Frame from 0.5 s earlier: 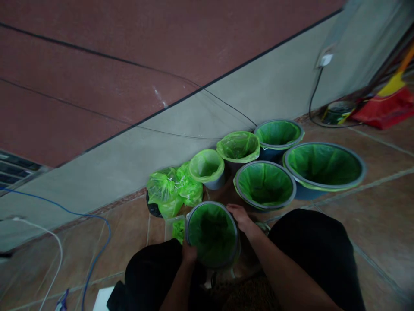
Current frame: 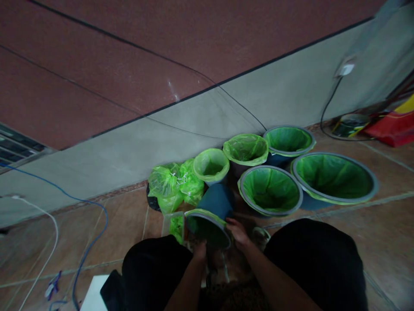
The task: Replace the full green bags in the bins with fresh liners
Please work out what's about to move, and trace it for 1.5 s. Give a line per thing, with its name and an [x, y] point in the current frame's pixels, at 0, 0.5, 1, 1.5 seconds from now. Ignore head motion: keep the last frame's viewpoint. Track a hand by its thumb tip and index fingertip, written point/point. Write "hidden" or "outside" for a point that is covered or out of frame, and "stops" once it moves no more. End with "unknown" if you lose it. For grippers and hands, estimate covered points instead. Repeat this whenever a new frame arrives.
right hand: [226, 225]/[226, 221] [220, 224]/[221, 226] [218, 224]/[219, 225] [221, 213]/[223, 212]

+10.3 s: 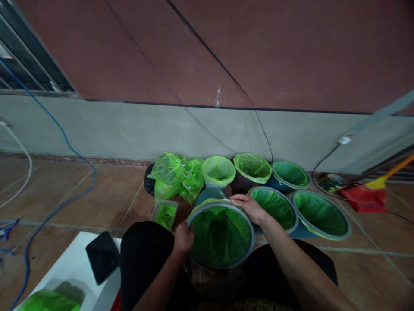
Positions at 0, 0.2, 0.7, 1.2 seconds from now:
left hand: [192, 225]/[194, 221] [191, 224]/[192, 217] [189, 220]/[192, 207] [201, 200]/[196, 193]

